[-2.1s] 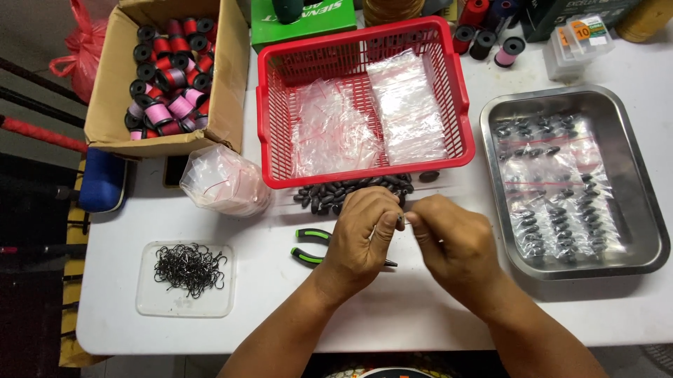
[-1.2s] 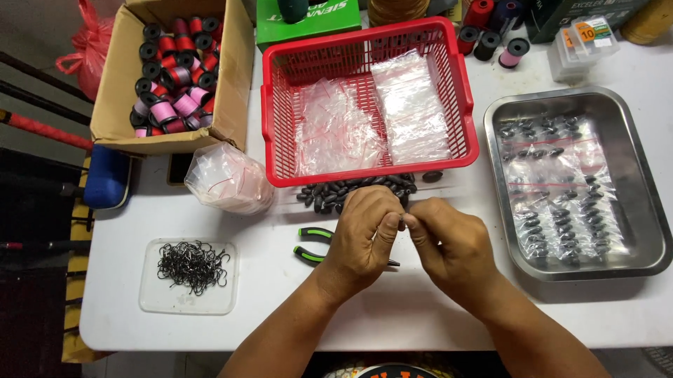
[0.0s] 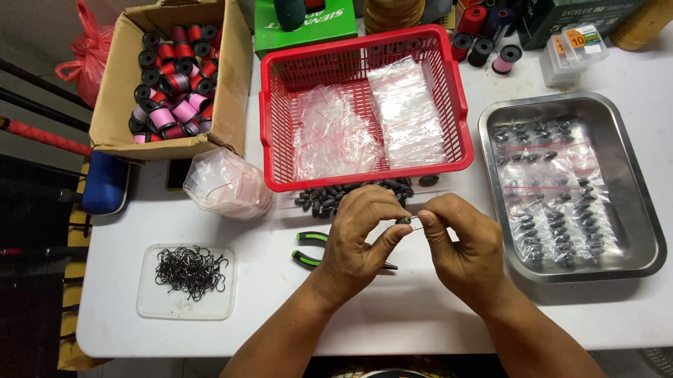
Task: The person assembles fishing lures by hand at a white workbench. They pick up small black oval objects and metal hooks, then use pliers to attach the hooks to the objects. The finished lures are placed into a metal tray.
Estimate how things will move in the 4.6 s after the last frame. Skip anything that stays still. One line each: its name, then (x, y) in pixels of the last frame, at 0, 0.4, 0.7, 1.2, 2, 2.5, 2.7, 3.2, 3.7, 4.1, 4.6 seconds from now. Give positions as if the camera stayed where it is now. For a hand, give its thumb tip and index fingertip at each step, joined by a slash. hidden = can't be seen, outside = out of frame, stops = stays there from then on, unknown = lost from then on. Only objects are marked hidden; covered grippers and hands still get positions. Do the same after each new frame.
black oval sinker: (404, 220) (407, 223) (408, 221) (406, 215) (402, 207) (404, 209) (407, 211) stops
thin bent metal wire pin: (417, 223) (418, 223) (417, 223) (432, 210) stops
left hand: (412, 226)/(409, 216) (403, 219)/(414, 228) (409, 221)/(412, 221) (397, 211)/(397, 212) (400, 210)/(398, 197) (405, 215)/(402, 200) (406, 217)/(403, 198) (409, 217)/(414, 206) (405, 217)/(414, 206) (409, 220)/(413, 205) (413, 225)/(414, 208)
right hand: (424, 206)/(419, 218) (425, 208)/(419, 221) (424, 210)/(418, 222) (452, 200)/(441, 213) (450, 202)/(442, 214) (454, 202)/(443, 211) (451, 205)/(441, 211) (447, 203)/(439, 209) stops

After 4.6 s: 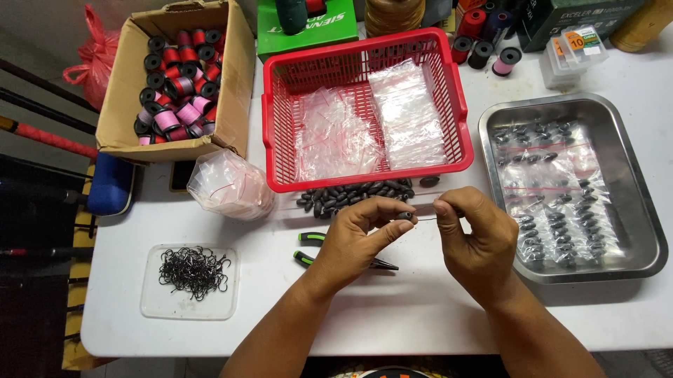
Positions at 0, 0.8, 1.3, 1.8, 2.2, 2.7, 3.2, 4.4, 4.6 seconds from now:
thin bent metal wire pin: (429, 213) (424, 217) (421, 220) (417, 225) (418, 225) (421, 224) (421, 225) (427, 227) (417, 231)
left hand: (413, 224)/(414, 208) (414, 223)/(413, 208) (412, 220)/(417, 211) (405, 211)/(418, 220) (414, 221)/(419, 211) (416, 225)/(416, 212) (415, 224)/(417, 210) (412, 222)/(422, 213) (410, 219)/(422, 212)
right hand: (441, 199)/(436, 208) (412, 208)/(410, 220) (421, 204)/(421, 214) (419, 206)/(421, 216) (418, 204)/(421, 215) (427, 202)/(426, 214) (422, 205)/(422, 215) (439, 198)/(435, 213) (425, 202)/(424, 217)

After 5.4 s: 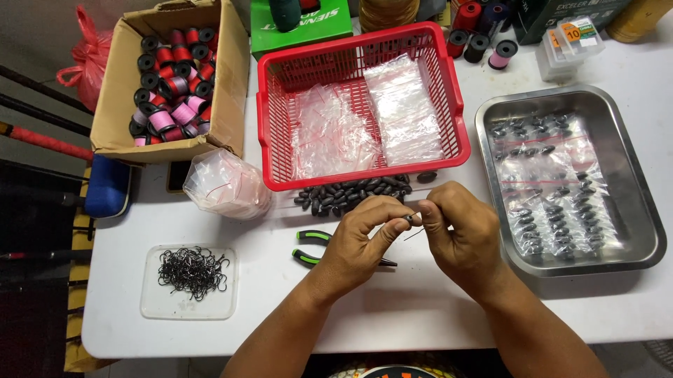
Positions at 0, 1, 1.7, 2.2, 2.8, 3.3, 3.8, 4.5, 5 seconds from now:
black oval sinker: (408, 219) (407, 218) (405, 217) (405, 216) (408, 217) (409, 218) (409, 218) (398, 205) (399, 200)
thin bent metal wire pin: (419, 229) (427, 222) (420, 221) (424, 226) (421, 226) (430, 220) (424, 227) (429, 191) (418, 196)
left hand: (404, 216)/(421, 216) (414, 221)/(421, 206) (411, 222)/(408, 208) (412, 222)/(410, 208) (413, 218)/(414, 209) (410, 220)/(414, 211) (410, 222)/(413, 213) (394, 204)/(401, 203) (393, 202)/(398, 194)
right hand: (423, 198)/(426, 216) (435, 199)/(433, 214) (427, 198)/(418, 216) (430, 196)/(421, 219) (420, 203)/(411, 217) (437, 198)/(425, 210) (420, 201)/(410, 211) (460, 167)/(441, 175) (434, 195)/(421, 192)

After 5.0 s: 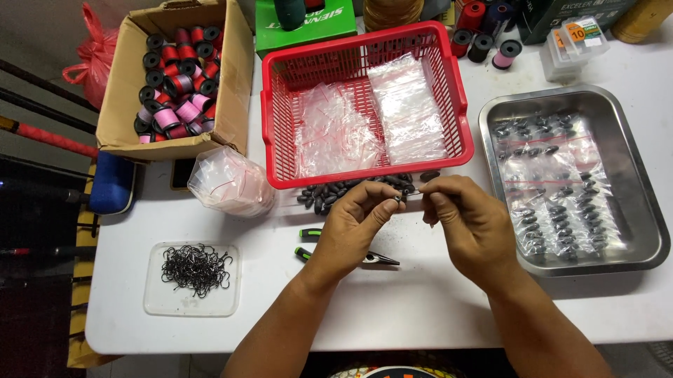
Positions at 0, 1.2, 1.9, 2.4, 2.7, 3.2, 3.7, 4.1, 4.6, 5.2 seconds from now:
black oval sinker: (401, 197) (401, 208) (402, 210) (401, 211) (401, 211) (396, 215) (397, 216) (403, 213) stops
thin bent metal wire pin: (420, 193) (413, 207) (412, 211) (407, 212) (408, 212) (406, 215) (409, 216) stops
left hand: (395, 200)/(400, 191) (407, 211)/(403, 199) (398, 205)/(406, 205) (399, 205)/(407, 207) (398, 205)/(406, 209) (391, 199)/(406, 217) (392, 200)/(405, 217) (401, 211)/(407, 207) (413, 217)/(406, 200) (409, 217)/(403, 202)
right hand: (436, 192)/(423, 189) (426, 200)/(417, 200) (418, 206)/(412, 207) (411, 208)/(404, 210) (411, 209)/(405, 208) (411, 210)/(404, 212) (405, 213)/(398, 213) (413, 208)/(404, 212) (432, 200)/(419, 206) (427, 198)/(413, 207)

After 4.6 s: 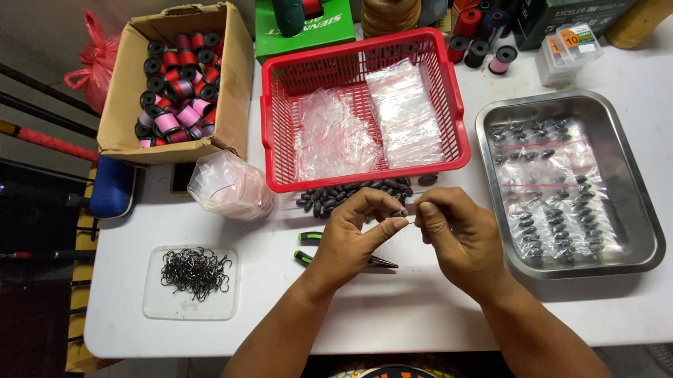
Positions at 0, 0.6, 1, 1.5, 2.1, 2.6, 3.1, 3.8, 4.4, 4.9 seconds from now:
thin bent metal wire pin: (412, 219) (411, 220) (416, 222) (414, 224) (413, 222) (413, 222) (423, 210) (440, 193) (446, 187) hidden
left hand: (411, 220)/(404, 202) (407, 220)/(401, 205) (408, 221)/(402, 206) (410, 220)/(406, 207) (404, 213)/(408, 209) (394, 207)/(407, 220) (393, 204)/(408, 217) (388, 205)/(402, 202) (363, 192)/(360, 185) (355, 189)/(361, 185)
right hand: (430, 202)/(417, 208) (425, 201)/(411, 210) (435, 199)/(417, 208) (426, 203)/(411, 210) (425, 204)/(409, 211) (426, 207)/(411, 211) (445, 203)/(431, 207) (472, 187)/(452, 192) (478, 180)/(453, 179) (447, 151)/(438, 152)

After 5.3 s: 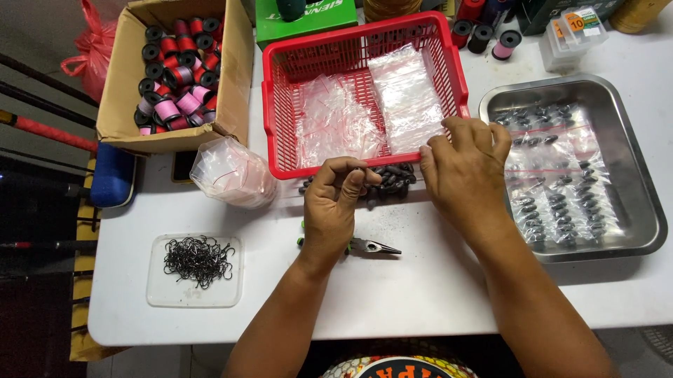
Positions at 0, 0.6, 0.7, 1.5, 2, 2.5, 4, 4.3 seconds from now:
black oval sinker: hidden (386, 185) (389, 185) (411, 186) (412, 199) hidden hidden hidden
left hand: (361, 170)/(366, 166) (380, 175)/(390, 171) (382, 177)/(392, 175) (339, 198)/(347, 198) (312, 260)/(315, 261) (344, 259)/(340, 242) (347, 255)/(341, 231) (347, 255)/(341, 232)
right hand: (422, 145)/(433, 143) (393, 199)/(396, 180) (394, 197)/(395, 181) (415, 189)/(414, 175) (417, 187)/(421, 175) (400, 206)/(391, 192) (368, 251)/(368, 253) (359, 246)/(363, 250)

